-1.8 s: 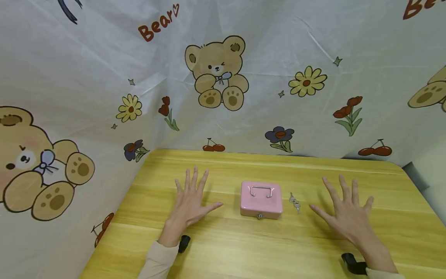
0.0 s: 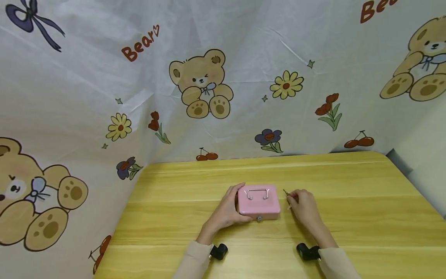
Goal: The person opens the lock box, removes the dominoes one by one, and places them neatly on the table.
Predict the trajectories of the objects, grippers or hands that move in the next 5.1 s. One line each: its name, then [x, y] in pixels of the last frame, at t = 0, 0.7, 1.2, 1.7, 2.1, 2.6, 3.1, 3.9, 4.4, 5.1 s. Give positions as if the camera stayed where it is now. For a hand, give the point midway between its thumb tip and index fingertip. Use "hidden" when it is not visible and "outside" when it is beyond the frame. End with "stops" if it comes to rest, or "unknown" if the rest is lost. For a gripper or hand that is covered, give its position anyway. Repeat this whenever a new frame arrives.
small silver keys on a ring: [288, 196] [278, 218] [275, 215] [269, 213] [267, 213] [265, 213] [263, 212] [262, 216] [264, 219] [263, 230]
left hand: [252, 202] [250, 198] [247, 194] [246, 192] [246, 192] [247, 192] [247, 192] [247, 194] [248, 196] [248, 202]
right hand: [292, 198] [279, 220] [277, 218] [270, 217] [270, 217] [266, 214] [265, 212] [268, 212] [271, 215] [278, 202]

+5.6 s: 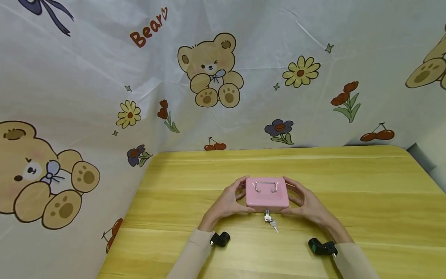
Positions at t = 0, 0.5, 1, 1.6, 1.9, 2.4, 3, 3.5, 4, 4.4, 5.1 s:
light blue domino: hidden hidden [269, 193] [269, 193] [269, 193] [269, 193] [267, 192] [267, 192] [266, 191] [289, 189] [299, 198]
left hand: [255, 194] [254, 190] [253, 173] [254, 170] [256, 189] stops
right hand: [286, 195] [287, 192] [287, 175] [288, 170] [296, 172] [273, 183] [270, 185] [273, 192] [271, 191] [295, 188] [305, 196]

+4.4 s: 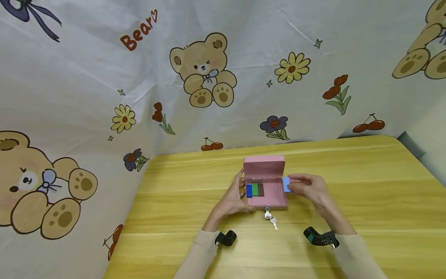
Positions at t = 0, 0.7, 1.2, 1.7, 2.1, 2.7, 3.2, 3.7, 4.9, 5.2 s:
light blue domino: [286, 184] [296, 192] stops
brown domino: [261, 189] [261, 189] [261, 189] [261, 189] [260, 189] [260, 189] [256, 191] [286, 191] [300, 196] [300, 196]
right hand: [292, 183] [302, 190] [290, 181] [266, 184] [266, 184] [264, 189] [262, 190] [291, 189] [305, 186] [274, 188]

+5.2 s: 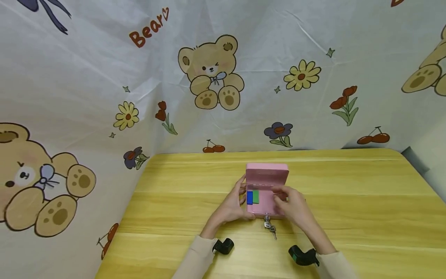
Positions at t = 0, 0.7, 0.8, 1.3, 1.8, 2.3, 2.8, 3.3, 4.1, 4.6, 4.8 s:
green domino: [256, 197] [255, 196] [255, 196] [254, 199] [259, 198] [311, 200] [309, 204] stops
right hand: [276, 195] [261, 194] [261, 194] [259, 197] [264, 196] [316, 197] [316, 202] [315, 197] [262, 194] [259, 193] [259, 193]

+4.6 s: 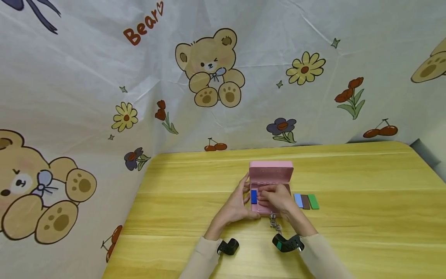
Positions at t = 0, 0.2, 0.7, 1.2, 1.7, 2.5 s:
dark blue domino: [254, 197] [254, 197] [254, 197] [254, 199] [266, 197] [319, 201]
right hand: [263, 192] [263, 191] [262, 192] [259, 197] [273, 195] [327, 200]

